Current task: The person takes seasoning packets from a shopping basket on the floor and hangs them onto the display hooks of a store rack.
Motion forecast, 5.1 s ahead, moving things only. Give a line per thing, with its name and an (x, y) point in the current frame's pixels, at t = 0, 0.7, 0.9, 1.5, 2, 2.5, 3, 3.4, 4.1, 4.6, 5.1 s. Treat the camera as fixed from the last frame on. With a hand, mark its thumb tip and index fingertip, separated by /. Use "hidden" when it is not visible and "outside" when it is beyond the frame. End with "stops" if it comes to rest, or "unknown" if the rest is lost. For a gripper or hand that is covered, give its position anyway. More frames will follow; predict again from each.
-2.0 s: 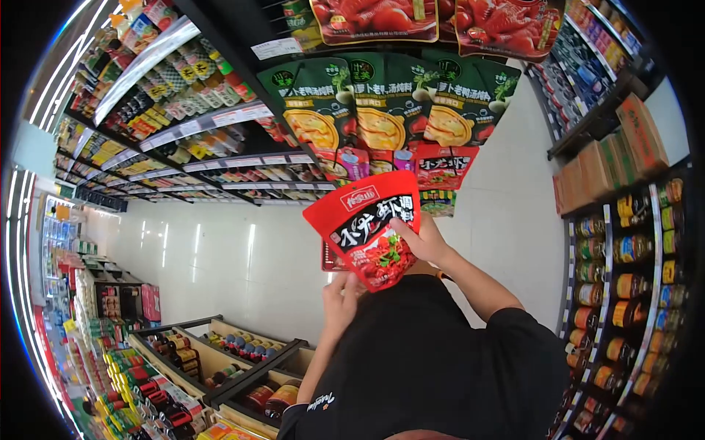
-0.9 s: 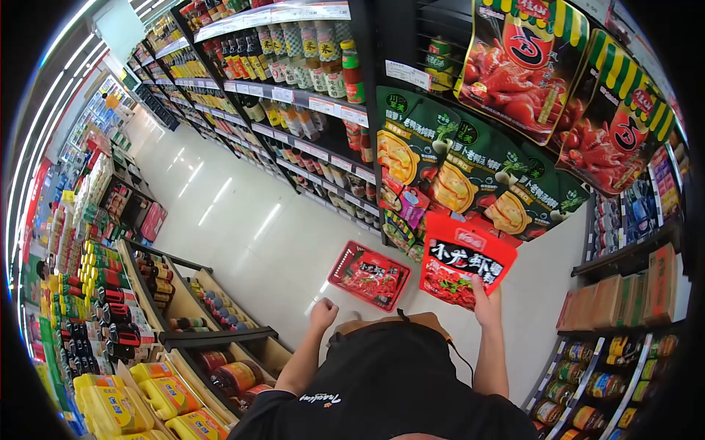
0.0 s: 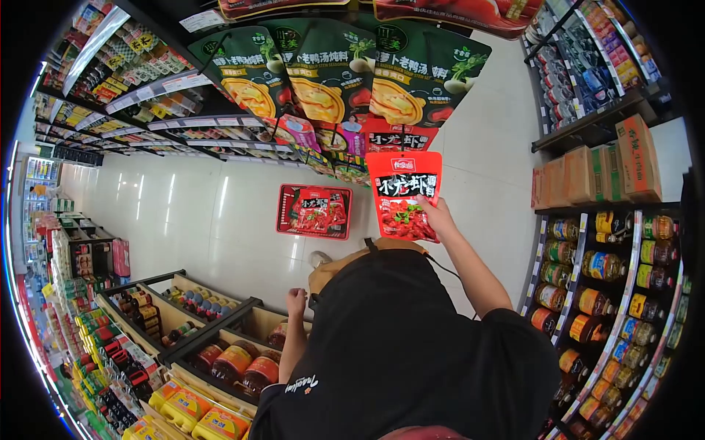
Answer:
red crayfish seasoning packet: (405, 195) (404, 189) (404, 189) (406, 192) (403, 171) (398, 151) stops
left hand: (302, 289)/(304, 291) (307, 299)/(307, 302) (308, 297)/(308, 300) (308, 297)/(308, 299) (308, 303)/(310, 307) (309, 311)/(310, 313) (300, 302)/(300, 304) (296, 306)/(295, 309) (299, 294)/(299, 297) (277, 283)/(280, 284) (264, 277)/(267, 279)
right hand: (419, 195)/(414, 198) (417, 189)/(413, 189) (417, 187)/(411, 189) (418, 190)/(413, 191) (416, 170)/(411, 169) (430, 249)/(435, 253) (407, 225)/(410, 225) (391, 226)/(393, 225) (403, 230)/(406, 228) (345, 225)/(349, 222) (304, 218)/(310, 214)

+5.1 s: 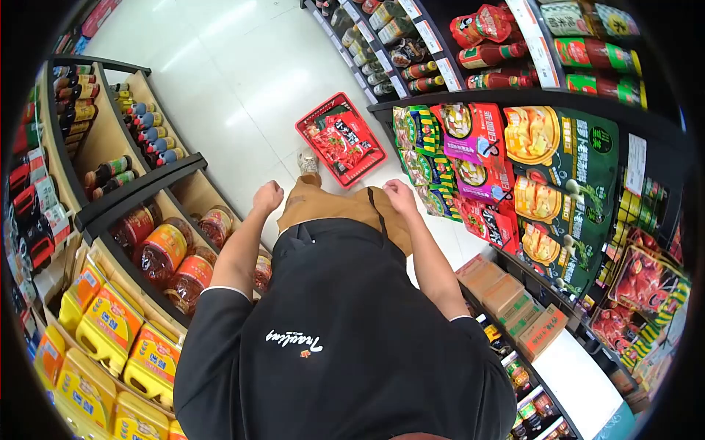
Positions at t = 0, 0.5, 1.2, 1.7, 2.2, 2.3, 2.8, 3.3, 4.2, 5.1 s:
red crayfish seasoning packet: (343, 137) (343, 137) (340, 136) (346, 143) (351, 148) (350, 151) (301, 144) (255, 140) (286, 46) (393, 85)
left hand: (279, 189)/(277, 189) (292, 154)/(289, 156) (325, 135)/(317, 129) (329, 146)/(325, 144) (341, 159)/(337, 160) (345, 165)/(342, 165) (305, 143)/(302, 143) (257, 154)/(256, 156) (270, 95)/(273, 50) (296, 143)/(296, 74)
right hand: (385, 187)/(388, 185) (368, 188)/(370, 187) (370, 208)/(368, 210) (382, 204)/(380, 205) (385, 215)/(383, 216) (385, 216)/(383, 216) (372, 197)/(378, 194) (363, 131)/(366, 129) (380, 141)/(378, 141) (425, 123)/(420, 104)

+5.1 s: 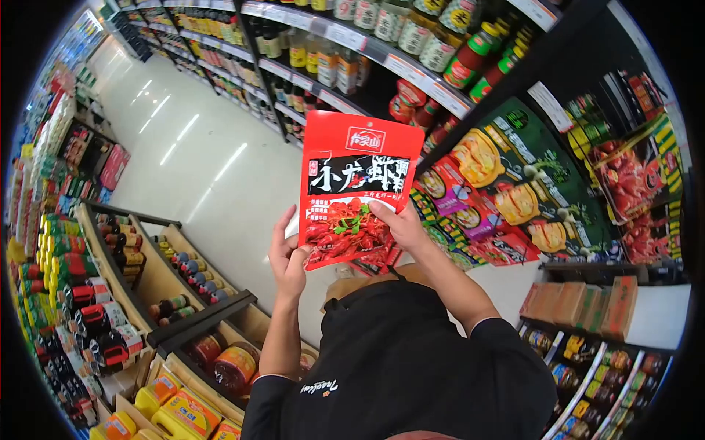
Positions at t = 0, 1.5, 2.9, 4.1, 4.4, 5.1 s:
red crayfish seasoning packet: (355, 189) (506, 291) (500, 283) (501, 254) stops
left hand: (305, 246)/(291, 208) (499, 314)/(499, 307) (390, 312)/(387, 315) (393, 315)/(386, 316) (401, 316)/(395, 316) (376, 333)/(368, 332)
right hand: (374, 204)/(367, 194) (524, 302)/(518, 299) (518, 289)/(508, 290) (467, 298)/(467, 296) (438, 321)/(435, 313) (451, 296)/(451, 295)

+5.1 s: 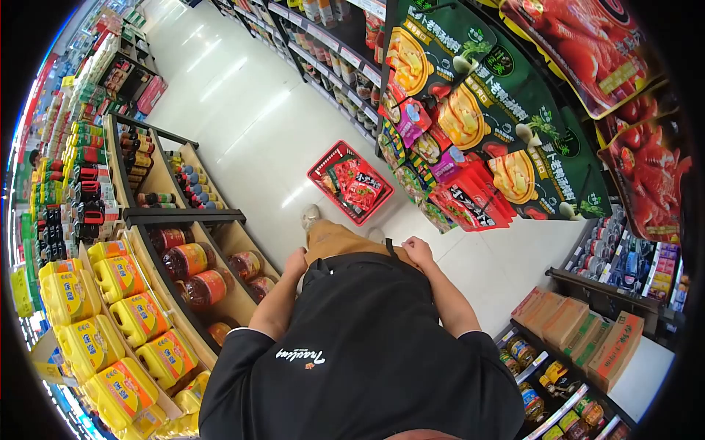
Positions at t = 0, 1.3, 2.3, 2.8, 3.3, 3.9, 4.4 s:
red crayfish seasoning packet: (362, 189) (362, 189) (362, 189) (362, 189) (363, 187) (337, 193) (286, 145)
left hand: (310, 256)/(305, 254) (245, 204)/(244, 208) (286, 186)/(285, 190) (323, 187)/(320, 190) (346, 194)/(343, 195) (336, 203)/(334, 206) (280, 164)/(279, 167)
right hand: (403, 244)/(407, 244) (323, 188)/(330, 189) (342, 202)/(350, 203) (355, 206)/(357, 209) (359, 213)/(358, 213) (353, 216)/(351, 219) (326, 185)/(326, 187)

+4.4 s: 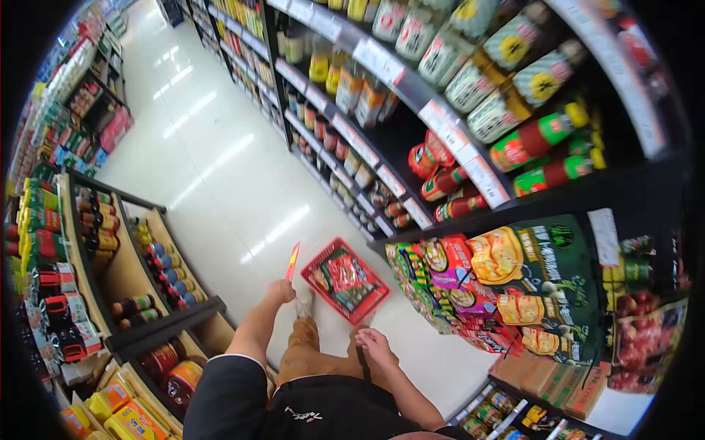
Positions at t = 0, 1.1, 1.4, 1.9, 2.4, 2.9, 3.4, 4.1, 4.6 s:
red crayfish seasoning packet: (293, 264) (336, 304) (337, 297) (297, 310) (249, 330) (246, 330) (251, 330) (290, 330) (396, 380)
left hand: (292, 291)/(288, 291) (323, 354)/(331, 330) (318, 340)/(323, 326) (306, 350)/(306, 323) (279, 354)/(284, 333) (244, 355)/(246, 338) (247, 356)/(250, 341) (288, 375)/(287, 346) (375, 406)/(382, 387)
right hand: (362, 334)/(358, 332) (351, 310)/(341, 300) (355, 315)/(352, 302) (326, 338)/(323, 325) (282, 362)/(280, 345) (265, 363)/(263, 349) (265, 353)/(263, 351) (316, 358)/(308, 351) (428, 394)/(423, 381)

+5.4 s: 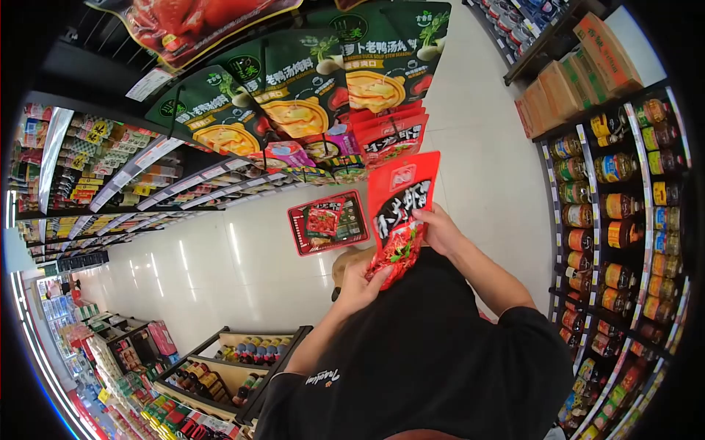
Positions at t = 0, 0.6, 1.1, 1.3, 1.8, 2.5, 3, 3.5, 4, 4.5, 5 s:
red crayfish seasoning packet: (400, 216) (410, 185) (406, 182) (402, 179) (405, 176) (403, 176) (398, 156) (394, 147) stops
left hand: (390, 267)/(390, 258) (401, 231)/(395, 236) (398, 227)/(389, 236) (399, 226)/(393, 238) (400, 225)/(395, 237) (334, 277)/(331, 286) (347, 268)/(343, 272) (351, 268)/(346, 272) (345, 266)/(342, 270) (346, 277)/(344, 282) (312, 288)/(313, 292)
right hand: (414, 210)/(403, 204) (429, 179)/(424, 177) (425, 176)/(421, 178) (423, 170)/(419, 172) (428, 166)/(421, 170) (425, 165)/(419, 167) (416, 146)/(412, 152) (419, 194)/(423, 196) (433, 212)/(436, 214) (410, 205)/(413, 207) (362, 212)/(364, 212)

